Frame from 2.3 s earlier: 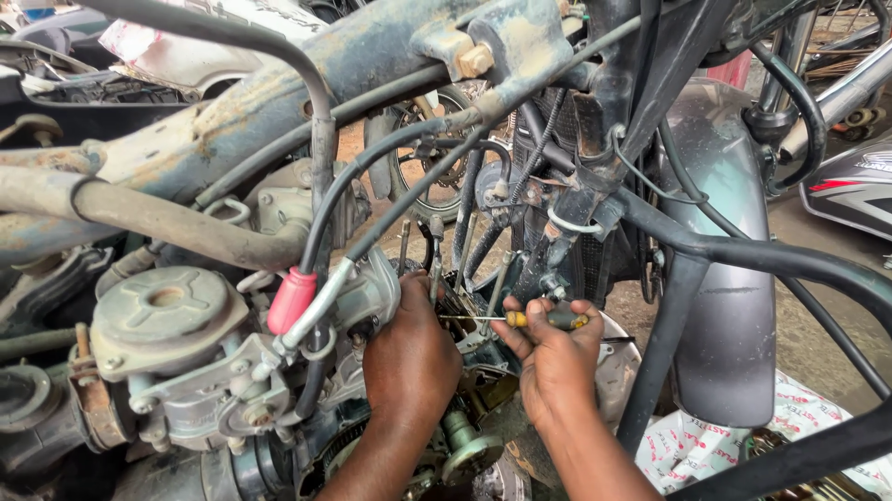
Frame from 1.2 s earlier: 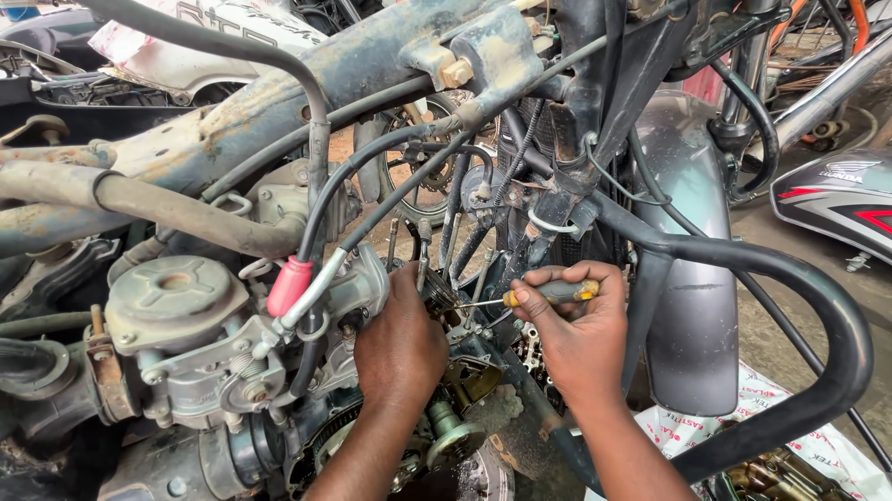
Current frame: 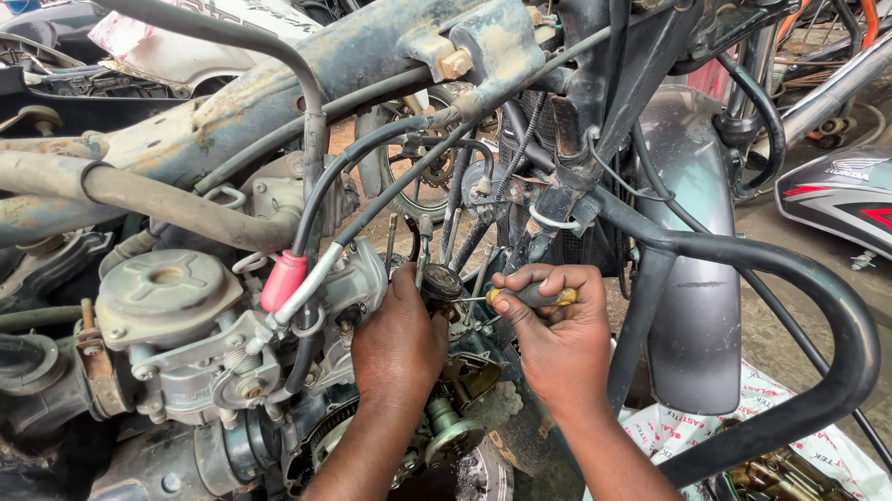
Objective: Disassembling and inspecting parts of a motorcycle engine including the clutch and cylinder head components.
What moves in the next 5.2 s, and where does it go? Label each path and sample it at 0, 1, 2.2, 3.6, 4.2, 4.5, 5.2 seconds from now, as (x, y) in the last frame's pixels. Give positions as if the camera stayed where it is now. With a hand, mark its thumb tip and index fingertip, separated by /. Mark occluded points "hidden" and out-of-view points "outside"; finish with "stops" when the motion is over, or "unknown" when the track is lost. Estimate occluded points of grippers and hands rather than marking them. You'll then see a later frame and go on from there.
left hand: (441, 317)/(405, 267) (426, 316)/(408, 269) (436, 314)/(408, 263) (420, 317)/(409, 272) (415, 317)/(407, 270) (418, 318)/(408, 277) (419, 311)/(409, 278)
right hand: (501, 302)/(541, 288) (496, 302)/(533, 289) (509, 289)/(548, 270) (501, 295)/(536, 277) (503, 292)/(536, 273) (509, 283)/(545, 261) (525, 282)/(559, 271)

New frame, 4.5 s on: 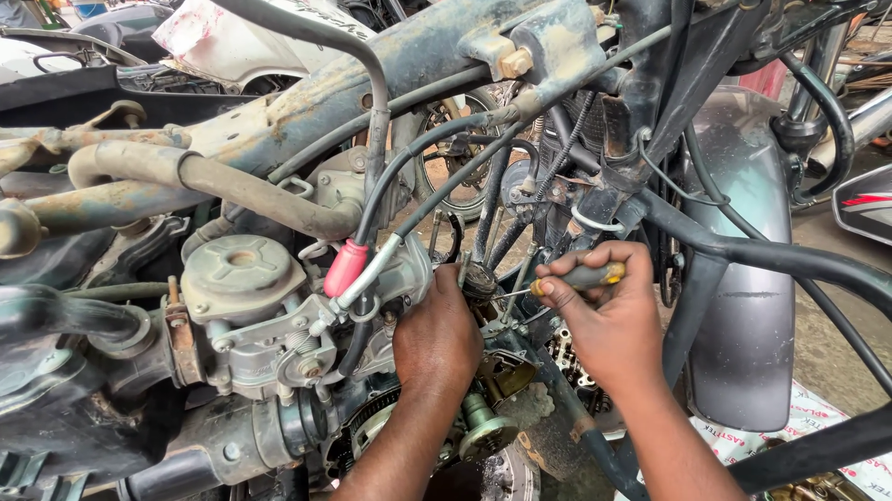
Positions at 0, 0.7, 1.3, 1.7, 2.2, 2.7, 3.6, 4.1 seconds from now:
yellow and grey screwdriver: (567, 281) (574, 293) (574, 323) (532, 387) (533, 387) (526, 386) (526, 378) (533, 370)
left hand: (457, 314)/(448, 273) (458, 307)/(449, 274) (471, 313)/(447, 270) (463, 314)/(441, 255) (465, 314)/(442, 252) (463, 316)/(442, 253) (475, 313)/(441, 258) (476, 313)/(447, 274)
right hand: (551, 283)/(589, 262) (566, 283)/(601, 274) (555, 325)/(559, 317) (508, 391)/(509, 357) (502, 385)/(497, 342) (497, 380)/(494, 339) (495, 370)/(499, 328) (510, 359)/(509, 314)

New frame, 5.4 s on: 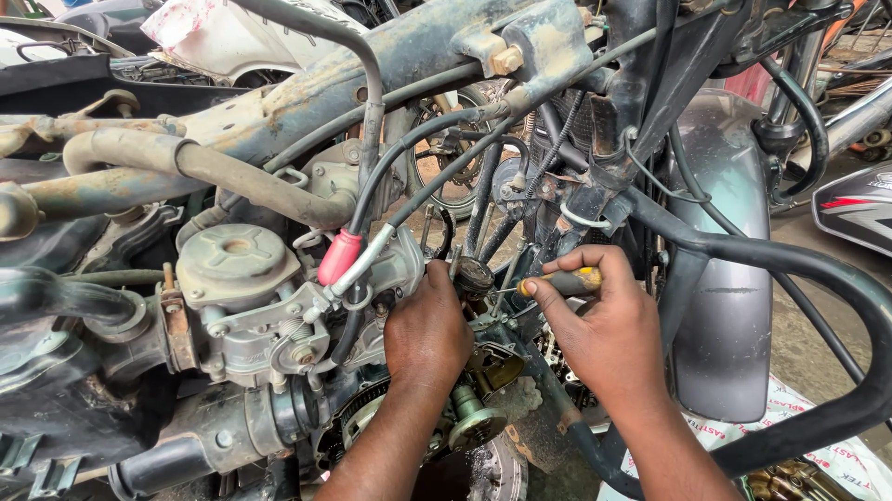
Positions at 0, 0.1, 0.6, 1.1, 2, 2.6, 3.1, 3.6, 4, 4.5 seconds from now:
yellow and grey screwdriver: (553, 284) (554, 282) (570, 277) (561, 276) (568, 276) (564, 276) (567, 279) (558, 273) (520, 273) (559, 261)
right hand: (536, 285)/(568, 267) (536, 283)/(568, 266) (560, 270)/(587, 258) (547, 273)/(577, 260) (562, 266)/(590, 255) (552, 268)/(582, 255) (559, 267)/(586, 261) (543, 263)/(577, 252) (495, 273)/(535, 253) (539, 250)/(570, 241)

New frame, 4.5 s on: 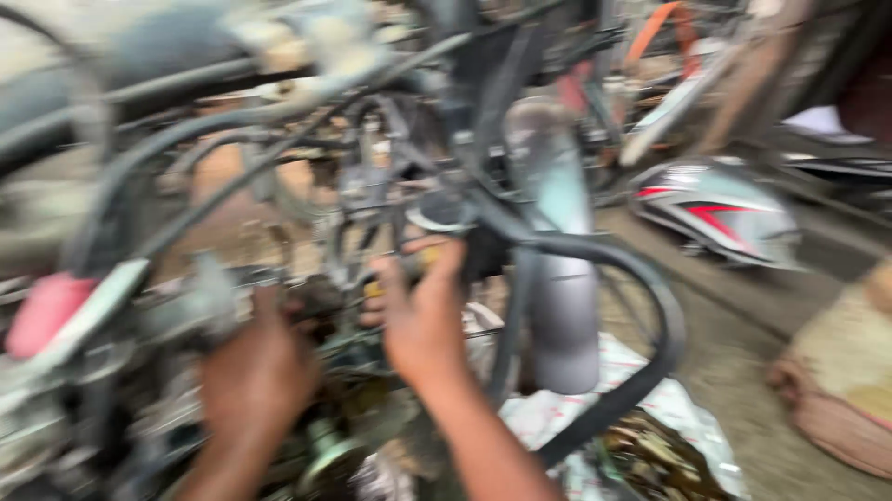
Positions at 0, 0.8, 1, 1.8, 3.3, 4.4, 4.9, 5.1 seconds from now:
yellow and grey screwdriver: (400, 273) (422, 280) (414, 291) hidden hidden outside outside hidden
blue clutch plate box: hidden hidden hidden outside (663, 423) outside stops
engine piston: (318, 296) (322, 308) (321, 299) (334, 301) hidden (341, 294) (341, 297) (339, 301)
left hand: (299, 340)/(281, 306) (303, 342)/(269, 303) (295, 329)/(280, 305) (311, 334)/(286, 306) (352, 335)/(316, 292) (336, 340)/(307, 296) (324, 341)/(299, 302) (326, 338)/(299, 299)
right hand: (378, 265)/(409, 251) (404, 262)/(437, 254) (421, 269)/(441, 266) (453, 457)/(439, 439) (666, 410)/(688, 413) (516, 413)/(504, 413) (419, 441)/(408, 438) (405, 448)/(395, 445)

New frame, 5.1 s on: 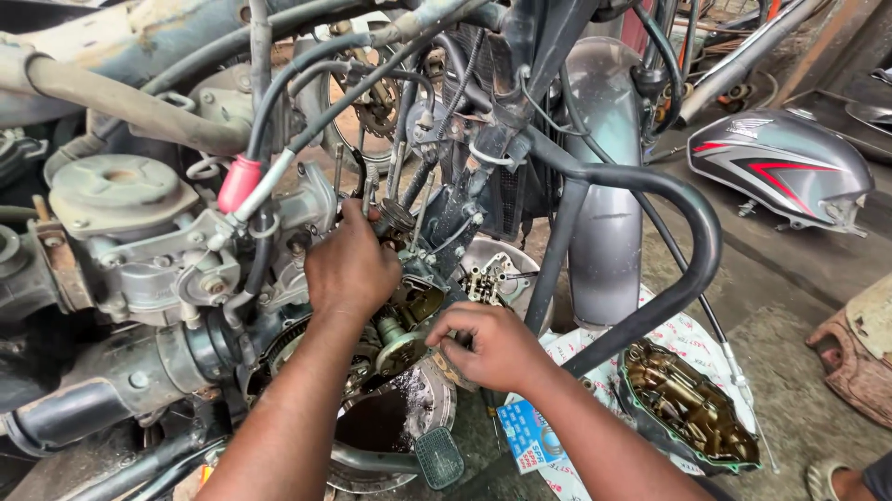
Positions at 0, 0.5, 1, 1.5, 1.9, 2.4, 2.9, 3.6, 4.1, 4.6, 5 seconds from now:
engine piston: (394, 220) (391, 221) (390, 223) (387, 225) (383, 224) (385, 227) (385, 225) (389, 222) (386, 223) (374, 216) (374, 216)
left hand: (382, 251)/(360, 216) (383, 257)/(367, 224) (388, 259)/(365, 222) (384, 260)/(359, 223) (381, 261)/(354, 221) (387, 260)/(358, 224) (394, 269)/(355, 219) (390, 284)/(357, 215) (392, 286)/(343, 211) (377, 279)/(333, 212) (374, 284)/(337, 213)
right hand: (446, 346)/(437, 342) (429, 323)/(419, 302) (418, 311)/(407, 262) (425, 313)/(412, 283) (426, 315)/(411, 289) (422, 316)/(408, 284) (416, 301)/(413, 240) (417, 319)/(397, 262) (416, 324)/(401, 263) (432, 348)/(412, 292) (465, 410)/(443, 359)

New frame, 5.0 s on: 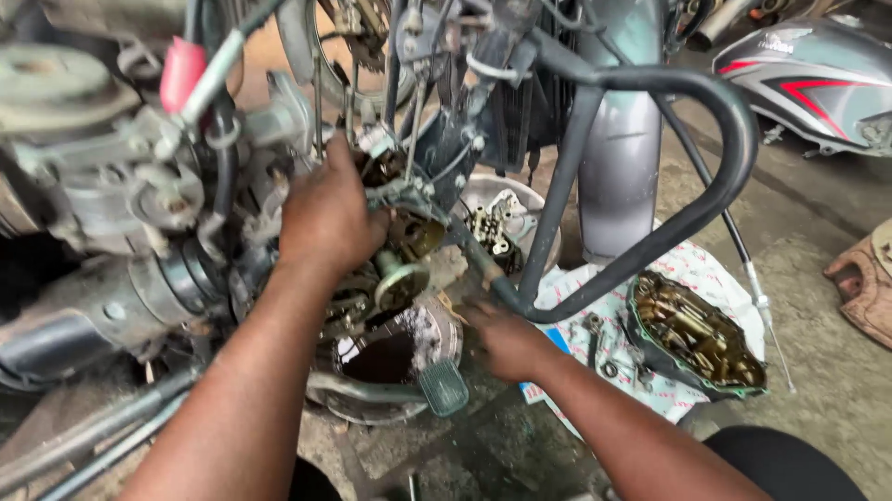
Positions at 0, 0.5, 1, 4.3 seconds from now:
left hand: (381, 220)/(336, 141) (391, 226)/(339, 145) (387, 221)/(344, 151) (414, 378)/(450, 363)

